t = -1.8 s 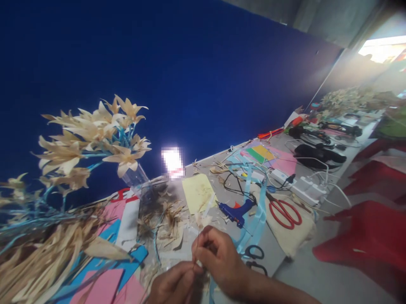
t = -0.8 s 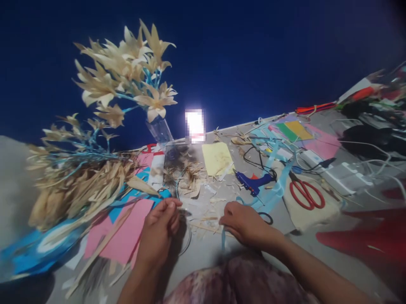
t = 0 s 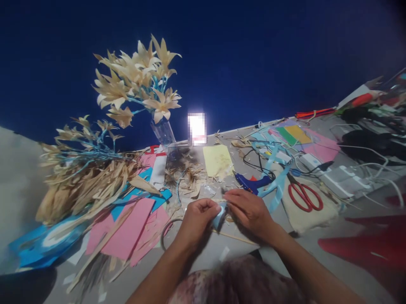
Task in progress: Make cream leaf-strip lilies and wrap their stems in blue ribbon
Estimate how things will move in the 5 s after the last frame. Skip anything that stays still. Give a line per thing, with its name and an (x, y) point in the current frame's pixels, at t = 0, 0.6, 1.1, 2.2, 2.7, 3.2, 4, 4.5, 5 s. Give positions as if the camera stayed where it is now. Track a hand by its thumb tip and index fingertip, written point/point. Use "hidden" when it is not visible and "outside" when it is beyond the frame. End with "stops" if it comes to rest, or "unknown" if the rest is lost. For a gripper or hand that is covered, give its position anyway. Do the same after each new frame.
black-handled scissors: (256, 216) (254, 217) (274, 225) (249, 225) (254, 229) (250, 225) (244, 221) (255, 211) (253, 210)
long light-blue ribbon: (266, 194) (261, 192) (254, 199) (258, 200) (261, 198) (260, 196) (242, 194) stops
short light-blue ribbon piece: hidden hidden hidden hidden hidden hidden (224, 218) (215, 213) (210, 213)
left hand: (223, 207)/(217, 213) (220, 205)/(217, 210) (217, 202)/(217, 202) (218, 203)/(218, 205) (232, 208)/(235, 205) (230, 203)/(226, 206) (230, 203)/(225, 208) (220, 197)/(215, 197) (213, 199)/(207, 199)
right hand: (234, 202)/(226, 200) (259, 223)/(263, 222) (286, 251)/(267, 239) (260, 239)/(256, 240) (270, 241)/(254, 249) (268, 239)/(255, 246) (253, 211)/(247, 239) (249, 221)/(262, 218) (263, 218)/(262, 206)

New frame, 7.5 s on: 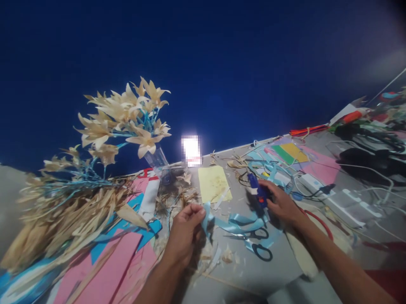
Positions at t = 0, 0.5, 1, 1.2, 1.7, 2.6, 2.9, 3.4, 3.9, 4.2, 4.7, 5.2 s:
blue glue gun: (258, 193) (255, 217) (253, 219) (256, 215) (250, 207) (245, 200) (249, 211) (254, 216) stops
short light-blue ribbon piece: (207, 218) (218, 211) (223, 217) (222, 217) (210, 207) (208, 214) (211, 219) (216, 212) (198, 215) (194, 216) (193, 220) (197, 222)
cream lily on a thin stem: (186, 178) hidden hidden hidden hidden hidden hidden hidden (196, 199) (195, 197) (200, 200) (203, 202)
left hand: (209, 209)/(201, 213) (221, 203)/(213, 205) (232, 206)/(227, 205) (231, 207)/(225, 202) (215, 195)/(206, 198) (214, 202)/(208, 203) (213, 207)/(205, 205) (194, 210)/(203, 212) (197, 230)/(210, 239) (198, 228)/(209, 238) (204, 232)/(213, 247) (204, 235)/(214, 252)
right hand: (264, 198)/(254, 184) (249, 225)/(250, 216) (243, 221)/(251, 218) (244, 220)/(253, 217) (241, 212)/(247, 208) (251, 201)/(249, 202) (256, 211)/(247, 206) (216, 209)/(219, 213) (197, 210)/(200, 212) (194, 212)/(198, 213) (192, 214)/(197, 215) (196, 218)/(200, 219)

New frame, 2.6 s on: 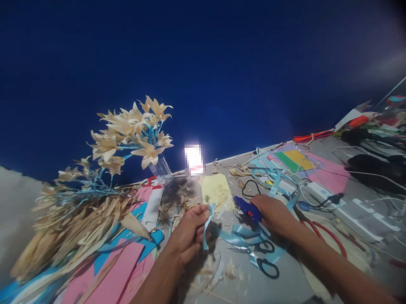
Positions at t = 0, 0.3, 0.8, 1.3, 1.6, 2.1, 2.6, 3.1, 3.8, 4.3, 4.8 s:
blue glue gun: (248, 209) (252, 222) (256, 228) stops
short light-blue ribbon piece: (208, 225) (211, 230) (217, 223) (198, 226) (195, 227) (193, 231) (197, 233) (197, 235) (199, 235) (192, 246) (190, 247)
cream lily on a thin stem: hidden hidden hidden (197, 209) (196, 206) (201, 210) (204, 212) (203, 214) (203, 215) (191, 223) (188, 226)
left hand: (214, 212)/(209, 213) (212, 217)/(206, 215) (193, 221)/(204, 222) (197, 242)/(210, 252) (198, 239)/(210, 251) (204, 243)/(214, 260) (205, 247)/(215, 266) (206, 250)/(216, 269) (209, 259)/(218, 272) (184, 237)/(185, 238) (186, 238)/(183, 240)
right hand: (254, 211)/(252, 212) (259, 222)/(250, 216) (216, 220)/(220, 224) (198, 221)/(200, 222) (194, 222)/(199, 223) (192, 225)/(198, 226) (196, 229)/(200, 230) (197, 228)/(203, 232) (196, 228)/(205, 230) (190, 239)/(195, 240) (189, 242)/(193, 237)

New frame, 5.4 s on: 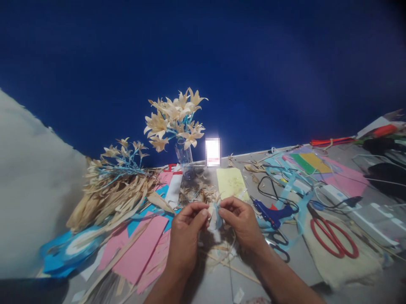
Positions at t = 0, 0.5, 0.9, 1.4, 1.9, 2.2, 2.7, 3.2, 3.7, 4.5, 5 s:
short light-blue ribbon piece: (218, 217) (215, 225) (214, 225) (210, 225) (214, 226) (217, 227) (214, 224) (211, 221) (212, 224) (213, 237) (213, 233)
cream lily on a thin stem: (214, 206) (213, 205) (211, 207) (207, 207) (211, 209) (211, 209) (205, 209) (204, 210) (207, 212) (206, 209) (206, 205)
left hand: (209, 210)/(208, 209) (215, 212)/(210, 217) (213, 213)/(207, 219) (210, 215)/(208, 221) (214, 217)/(208, 222) (214, 217)/(209, 221) (212, 214)/(208, 219) (214, 220)/(211, 217) (213, 221)/(205, 223) (213, 215)/(209, 219) (210, 210)/(205, 223)
right hand: (218, 212)/(220, 209) (215, 218)/(217, 215) (214, 220)/(213, 219) (215, 219)/(209, 222) (220, 218)/(214, 224) (221, 220)/(216, 221) (216, 223)/(217, 233) (214, 226)/(214, 236) (214, 229)/(212, 234) (214, 231)/(213, 239) (213, 227)/(213, 235)

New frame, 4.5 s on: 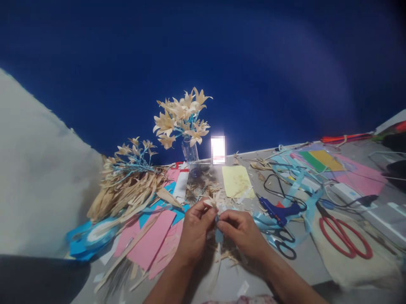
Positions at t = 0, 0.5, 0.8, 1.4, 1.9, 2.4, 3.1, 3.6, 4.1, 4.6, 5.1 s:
blue glue gun: (278, 211) (278, 211) (278, 211) (278, 211) (278, 211) (278, 211) (278, 211) (278, 211) (278, 211) (278, 211) (270, 206)
short light-blue ribbon piece: (218, 230) (218, 226) (217, 227) (219, 228) (217, 220) (215, 218) (222, 215) (223, 215) (224, 216) (232, 210) (235, 201)
cream lily on a thin stem: (211, 203) (212, 200) (212, 199) (213, 198) (211, 194) (207, 197) (216, 196) (216, 199) (221, 201) (236, 200) (240, 190)
left hand: (218, 208)/(214, 213) (215, 204)/(211, 216) (217, 203)/(215, 211) (220, 211)/(215, 210) (217, 210)/(214, 209) (215, 211)/(211, 211) (225, 214)/(218, 214) (229, 216)/(222, 215) (233, 221)/(227, 222) (238, 215)/(232, 216) (238, 209)/(233, 212)
right hand: (218, 224)/(218, 232) (218, 220)/(218, 228) (217, 222)/(217, 229) (218, 222)/(217, 225) (222, 228)/(224, 234) (222, 230)/(227, 234) (226, 228)/(227, 235) (226, 228)/(228, 239) (229, 234)/(229, 244) (234, 218)/(235, 233) (278, 213)/(267, 206)

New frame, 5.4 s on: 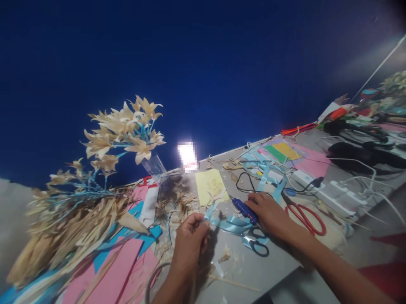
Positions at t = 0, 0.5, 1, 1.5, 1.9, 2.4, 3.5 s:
blue glue gun: (245, 209) (250, 206) (253, 217) (247, 219) (247, 219) (247, 222) (247, 225)
short light-blue ribbon piece: (209, 212) (208, 208) (213, 202) (218, 204) (218, 204) (218, 205) (216, 207)
cream lily on a thin stem: (214, 199) (213, 194) (218, 191) (224, 194) (224, 193) (223, 194) (222, 196)
left hand: (210, 220)/(205, 224) (210, 214)/(206, 218) (214, 208)/(211, 212) (216, 211)/(216, 215) (218, 211)/(215, 215) (217, 212)/(215, 215) (216, 214)/(213, 216)
right hand: (257, 211)/(245, 205) (262, 208)/(249, 199) (249, 214)/(247, 215) (240, 221)/(247, 220) (240, 222)/(247, 220) (240, 227)/(246, 224) (245, 223)/(249, 227)

